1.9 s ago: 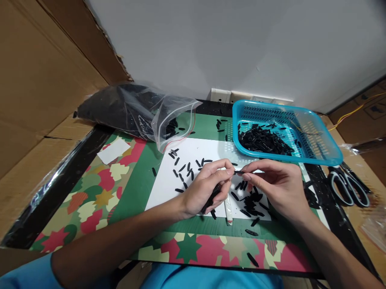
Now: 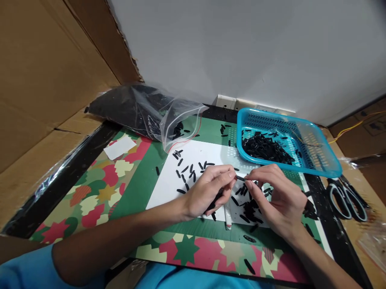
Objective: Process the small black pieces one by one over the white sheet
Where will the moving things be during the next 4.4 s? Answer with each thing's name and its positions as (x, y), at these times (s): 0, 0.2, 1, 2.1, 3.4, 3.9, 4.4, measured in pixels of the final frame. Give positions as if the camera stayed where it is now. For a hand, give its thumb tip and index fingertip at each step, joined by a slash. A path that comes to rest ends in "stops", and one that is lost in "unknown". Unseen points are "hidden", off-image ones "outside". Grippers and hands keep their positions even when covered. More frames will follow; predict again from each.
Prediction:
long white pointed tool: (227, 211) (227, 211) (227, 211) (226, 199) (313, 183) (284, 203) (286, 208)
bunch of small black pieces: (215, 199) (216, 198) (217, 198) (210, 183) hidden hidden hidden
left hand: (238, 170)/(232, 188) (239, 170)/(231, 187) (239, 171)/(230, 186) (224, 152)/(222, 165) (237, 170)/(236, 185) (235, 167)/(232, 181) (237, 169)/(231, 182)
right hand: (249, 183)/(247, 185) (248, 182)/(246, 184) (248, 183)/(244, 183) (223, 189)/(227, 187) (271, 175)/(272, 177) (263, 191)/(252, 171) (259, 195)/(250, 177)

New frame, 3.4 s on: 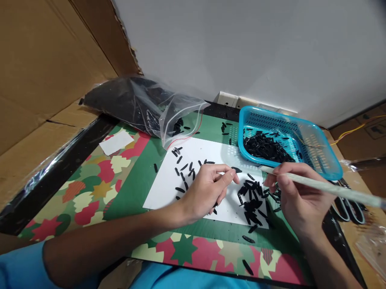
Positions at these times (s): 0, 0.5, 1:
long white pointed tool: (320, 185) (290, 206) (292, 211)
right hand: (274, 175)/(275, 178) (266, 192)/(257, 171) (262, 196)/(254, 177)

